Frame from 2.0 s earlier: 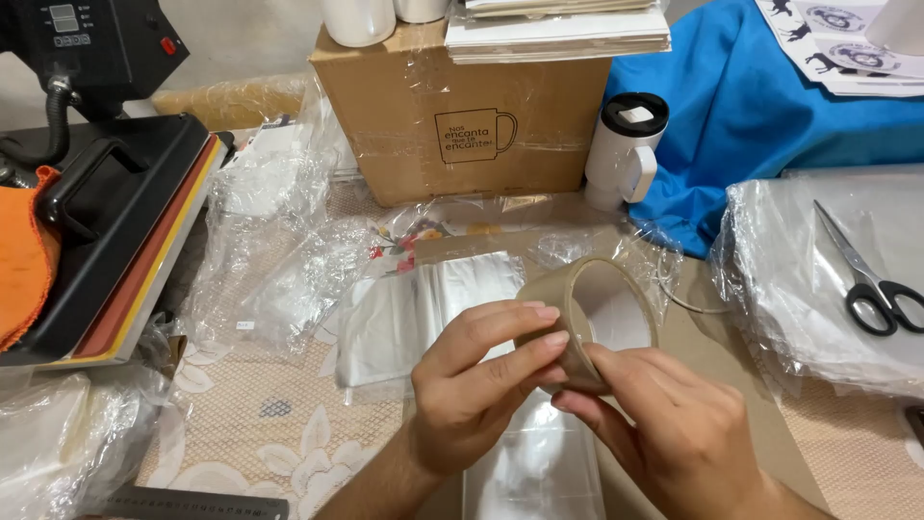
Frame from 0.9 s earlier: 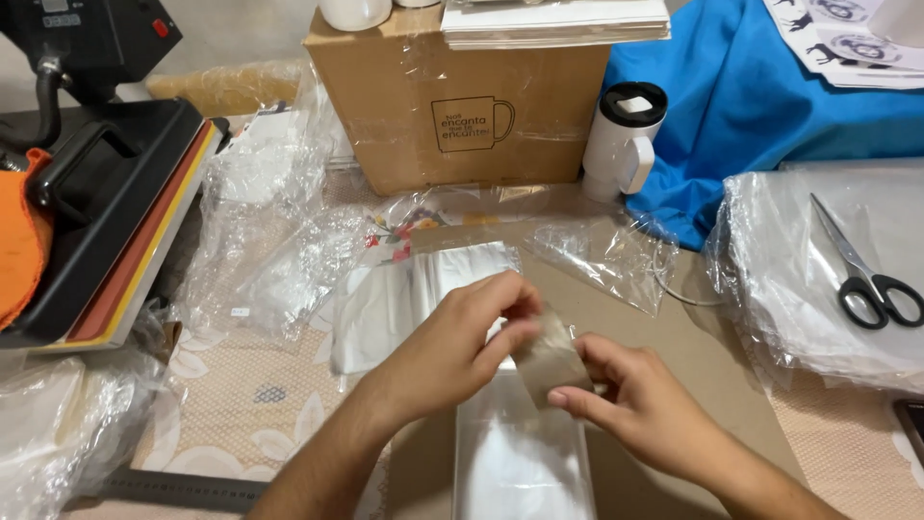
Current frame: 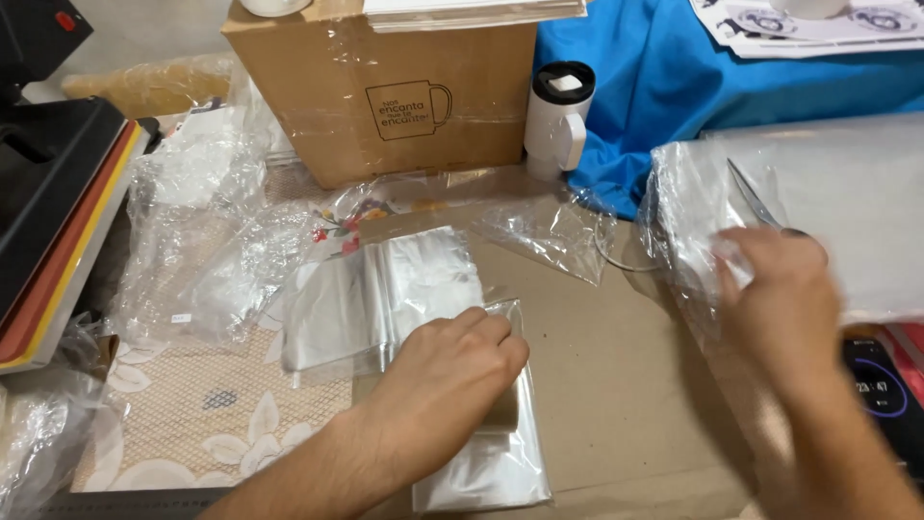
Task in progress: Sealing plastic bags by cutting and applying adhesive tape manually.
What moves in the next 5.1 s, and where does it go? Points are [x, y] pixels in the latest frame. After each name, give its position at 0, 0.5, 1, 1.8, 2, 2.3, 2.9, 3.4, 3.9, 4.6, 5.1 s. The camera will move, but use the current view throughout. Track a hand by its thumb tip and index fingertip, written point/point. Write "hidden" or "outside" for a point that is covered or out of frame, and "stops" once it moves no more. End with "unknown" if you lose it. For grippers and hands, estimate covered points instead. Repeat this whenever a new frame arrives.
roll of clear packing tape: [500, 404] [484, 400] [482, 400] [483, 399] [484, 397] [485, 394] [485, 395] [480, 395] [487, 398] [492, 389] [492, 389]
black-handled scissors: [770, 221] [822, 199] [604, 387] [571, 354] [561, 355] [557, 352] [562, 351] [564, 348] [567, 343] [593, 349] [600, 359]
left hand: [470, 370]/[494, 374] [421, 367]/[458, 370] [452, 336]/[478, 350] [471, 329]/[489, 343] [476, 331]/[494, 342] [477, 332]/[495, 344] [468, 331]/[493, 344] [502, 350]/[507, 284] [499, 356]/[478, 266] [500, 342]/[458, 251] [498, 341]/[459, 251]
right hand: [720, 262]/[718, 237] [803, 229]/[823, 228] [629, 459]/[612, 393] [602, 425]/[586, 365] [588, 429]/[577, 368] [583, 423]/[567, 365] [585, 417]/[579, 365] [586, 403]/[573, 362] [591, 381]/[590, 350] [611, 374]/[599, 352] [520, 347]/[533, 355]

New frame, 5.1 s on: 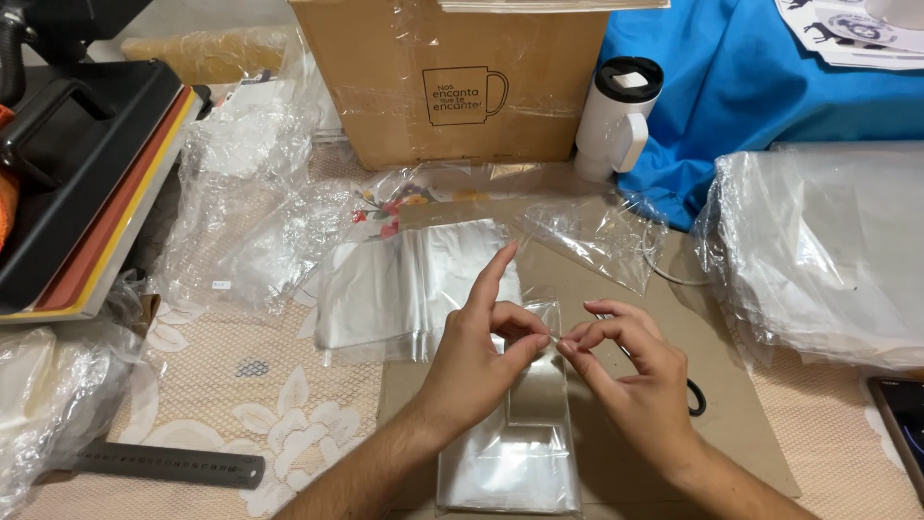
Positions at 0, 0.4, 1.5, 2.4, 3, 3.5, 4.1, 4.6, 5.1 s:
roll of clear packing tape: [537, 386] [538, 387] [549, 383] [545, 380] [557, 384] [555, 372] outside stops
strip of clear tape: hidden hidden hidden hidden hidden [536, 318] [542, 329] [554, 345] [514, 320]
left hand: [547, 338]/[515, 243] [550, 345]/[520, 249] [541, 348]/[489, 249] [556, 372]/[497, 279] [560, 360]/[552, 292] [551, 325]/[518, 233] [524, 361]/[546, 306] [544, 382]/[564, 343] [463, 335]/[453, 303]
right hand: [566, 347]/[580, 356] [569, 349]/[567, 342] [576, 355]/[576, 345] [573, 363]/[570, 360] [586, 364]/[582, 362] [546, 405]/[529, 379] [874, 237]/[897, 247] [572, 369]/[578, 332] [575, 322]/[603, 261]

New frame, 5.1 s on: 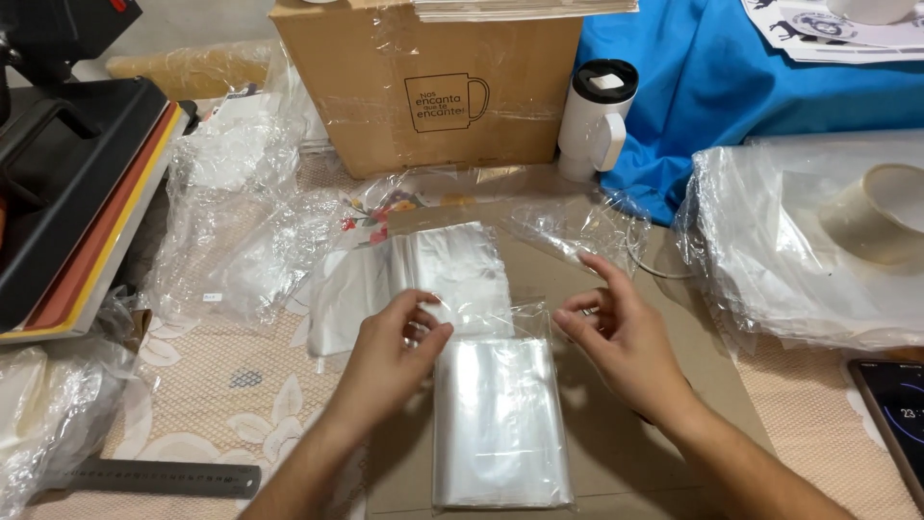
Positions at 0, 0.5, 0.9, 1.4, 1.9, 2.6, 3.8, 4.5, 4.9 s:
wrapped packet of plastic bags: [500, 417] [500, 421] [502, 420] [501, 376] [502, 385] [505, 380] [500, 376] [500, 411] [501, 410]
strip of clear tape: [502, 318] [497, 328] [498, 317] [501, 320] [500, 369] [506, 362] hidden hidden hidden
left hand: [453, 334]/[442, 303] [445, 320]/[436, 320] [435, 314]/[437, 318] [416, 327]/[412, 331] [457, 361]/[469, 337] [422, 370]/[447, 389] [461, 395]/[429, 287] [487, 443]/[466, 350] [507, 450]/[484, 355]
right hand: [561, 318]/[587, 258] [549, 329]/[583, 279] [566, 315]/[605, 263] [591, 366]/[663, 295] [585, 356]/[642, 280] [609, 369]/[637, 327] [551, 343]/[587, 267] [463, 363]/[450, 292] [476, 314]/[473, 300]

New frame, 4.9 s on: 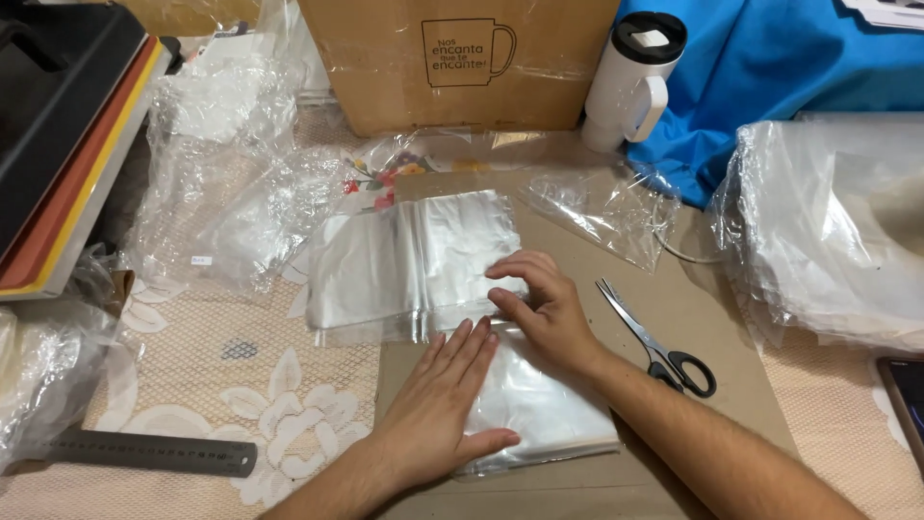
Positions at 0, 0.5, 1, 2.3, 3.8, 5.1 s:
left hand: [517, 437]/[495, 337] [524, 451]/[467, 316] [524, 449]/[463, 316] [537, 419]/[513, 337] [545, 420]/[513, 337] [546, 397]/[564, 328]
right hand: [490, 293]/[487, 278] [520, 389]/[478, 337] [499, 404]/[493, 356] [503, 442]/[511, 336] [501, 449]/[512, 341] [487, 406]/[469, 308]

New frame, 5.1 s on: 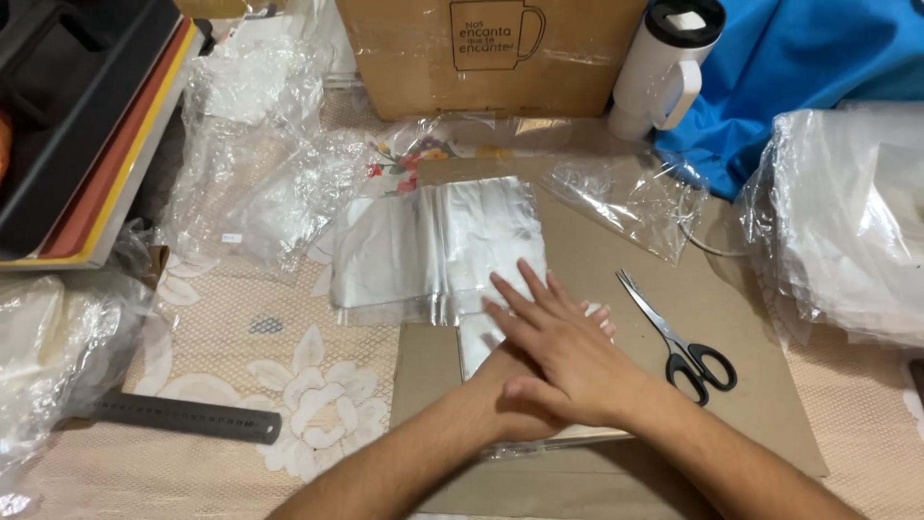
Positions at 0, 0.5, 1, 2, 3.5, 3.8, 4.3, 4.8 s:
wrapped packet of plastic bags: [541, 387] [536, 383] [540, 375] [528, 401] hidden hidden hidden hidden
loose stack of clear plastic bags: [436, 251] [436, 251] [436, 251] [436, 251] [436, 251] [436, 251] [438, 257] [436, 276]
left hand: [561, 387]/[581, 319] [606, 419]/[617, 336] [597, 402]/[608, 320] [465, 358]/[464, 334] [472, 355]/[471, 359] [465, 245]/[459, 212] [483, 193]/[453, 181] [484, 204]/[453, 215]
right hand: [503, 392]/[487, 295] [492, 382]/[477, 303] [518, 342]/[508, 274] [559, 391]/[545, 372] unknown

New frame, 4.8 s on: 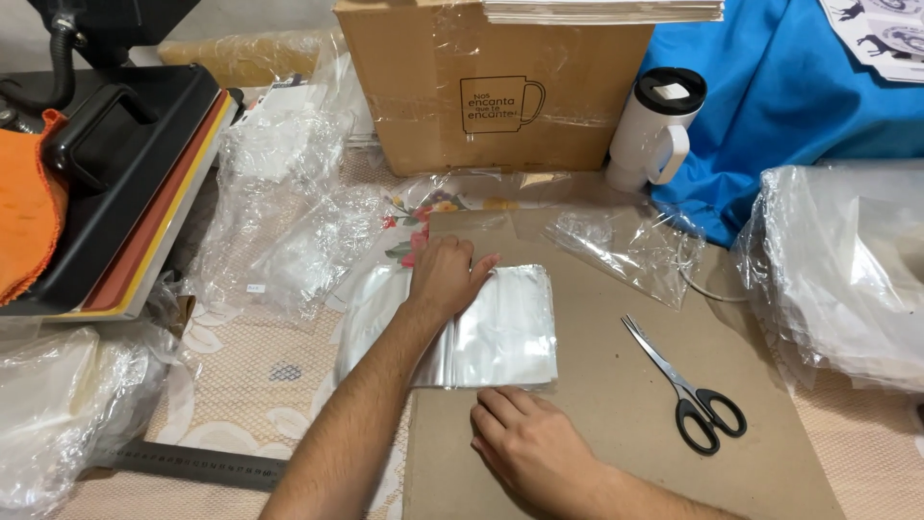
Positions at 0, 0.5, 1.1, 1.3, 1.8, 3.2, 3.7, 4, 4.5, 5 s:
loose stack of clear plastic bags: [450, 326] [451, 352] [451, 357] [477, 364] [502, 375] [499, 379] stops
left hand: [495, 256]/[466, 266] [504, 277]/[472, 296] [499, 274]/[469, 305] [519, 279]/[491, 304] [571, 480]/[569, 394] [496, 401]/[520, 414] [546, 430]/[541, 400] [528, 396]/[522, 397] [534, 410]/[544, 399] [550, 432]/[544, 409]
right hand: [473, 437]/[479, 416] [492, 455]/[511, 439] [522, 361]/[515, 348] [550, 371]/[542, 354] [576, 378]/[583, 383] [593, 440]/[575, 409] [574, 382]/[568, 386] [602, 392]/[593, 375] [590, 442]/[574, 409] [575, 399]/[570, 402]

